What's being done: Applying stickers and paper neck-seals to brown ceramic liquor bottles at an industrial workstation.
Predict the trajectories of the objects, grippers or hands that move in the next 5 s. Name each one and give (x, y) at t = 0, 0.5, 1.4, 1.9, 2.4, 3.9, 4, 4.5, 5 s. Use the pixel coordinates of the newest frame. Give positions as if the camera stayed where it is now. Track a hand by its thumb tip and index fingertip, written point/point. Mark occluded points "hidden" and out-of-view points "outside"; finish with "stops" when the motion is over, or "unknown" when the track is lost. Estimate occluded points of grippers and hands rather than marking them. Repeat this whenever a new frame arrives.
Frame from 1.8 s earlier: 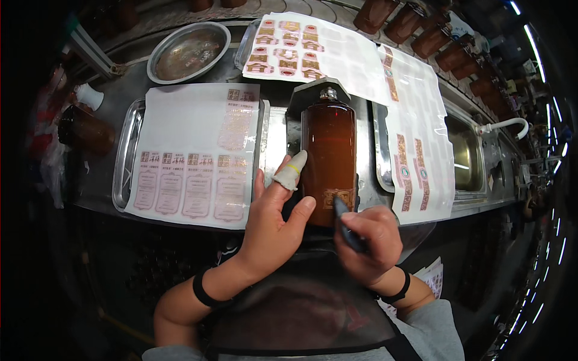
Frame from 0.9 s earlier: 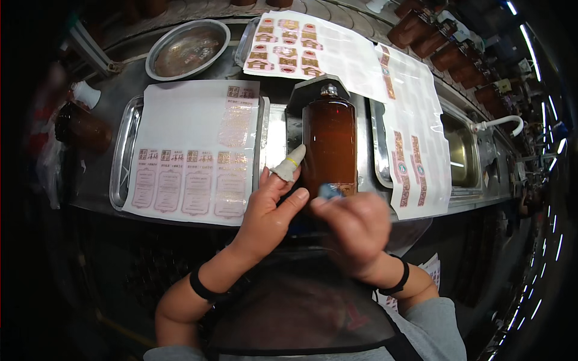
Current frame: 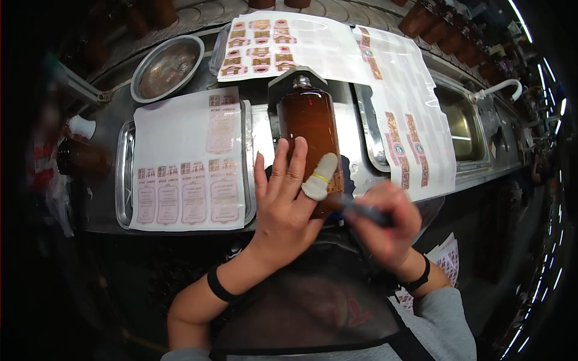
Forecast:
blue squeegee card: (359, 210) (348, 216) (313, 234) (345, 200) (370, 184) (360, 201) (368, 185) (360, 192) (362, 189)
left hand: (318, 207)/(329, 158) (306, 204)/(291, 162) (297, 239)/(289, 207) (305, 231)/(296, 183) (324, 206)/(303, 144) (317, 205)/(266, 141) (317, 219)/(265, 144) (308, 210)/(272, 146) (304, 207)/(266, 142)
right hand: (351, 212)/(360, 204) (344, 218)/(350, 210) (321, 251)/(309, 244) (333, 203)/(342, 189) (367, 171)/(372, 163) (353, 172)/(349, 170) (367, 174)/(366, 160) (355, 178)/(363, 171) (359, 177)/(368, 169)

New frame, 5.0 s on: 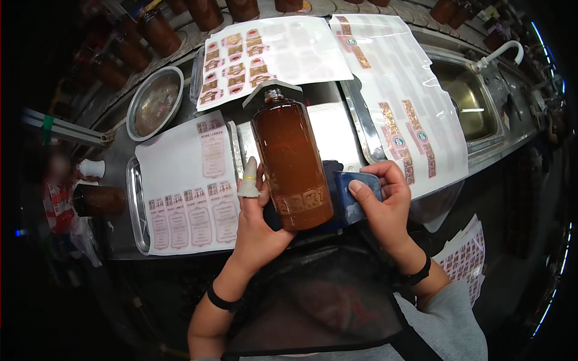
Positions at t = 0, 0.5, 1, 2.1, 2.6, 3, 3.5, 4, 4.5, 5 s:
brown ceramic liquor bottle: (292, 162) (294, 160) (295, 163) (293, 163) (293, 163) (293, 163) (293, 163) (293, 163) (293, 164) (293, 148)
blue squeegee card: (358, 195) (356, 190) (320, 242) (364, 189) (370, 189) (366, 192) (367, 189) (362, 184) hidden hidden
pink and gold text label decal: (212, 148) (212, 148) (212, 148) (212, 148) (185, 164) (188, 163) (172, 164) (147, 170) (176, 200) (281, 205)
left hand: (302, 219)/(253, 161) (304, 226)/(287, 176) (285, 225)/(288, 191) (249, 179)/(228, 140) (179, 170)/(172, 165) (165, 164)/(139, 159) (156, 159)/(139, 154) (131, 162)/(124, 152) (153, 211)/(143, 193) (256, 190)/(246, 130)
right hand: (352, 183)/(362, 172) (349, 190)/(360, 180) (337, 252)/(330, 246) (361, 190)/(373, 177) (366, 188)/(380, 175) (362, 190)/(376, 177) (363, 186)/(376, 174) (367, 177)/(366, 163) (320, 211)/(311, 151) (325, 214)/(323, 148)

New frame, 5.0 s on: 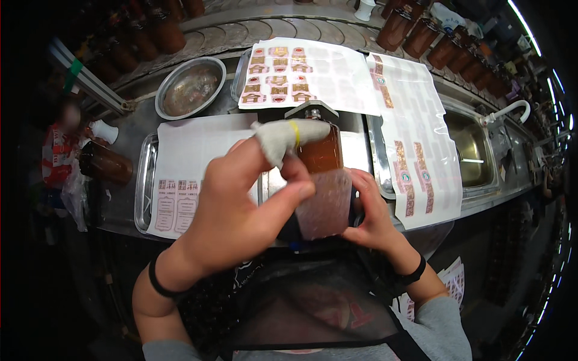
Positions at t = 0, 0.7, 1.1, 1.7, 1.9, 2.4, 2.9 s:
brown ceramic liquor bottle: (320, 162) (319, 172) stops
pink and gold text label decal: (323, 204) (322, 166) (325, 169) (323, 168) (323, 170) stops
left hand: (301, 189)/(308, 137) (301, 136)/(301, 107) (316, 198)/(313, 147) (307, 195)/(279, 144) (303, 193)/(277, 144) (304, 190)/(291, 138) (312, 197)/(307, 145)
right hand: (335, 226)/(347, 168) (330, 214)/(336, 170) (329, 197)/(334, 140) (344, 177)/(344, 139) (344, 178)/(345, 140) (343, 182)/(341, 134) (333, 198)/(328, 143)

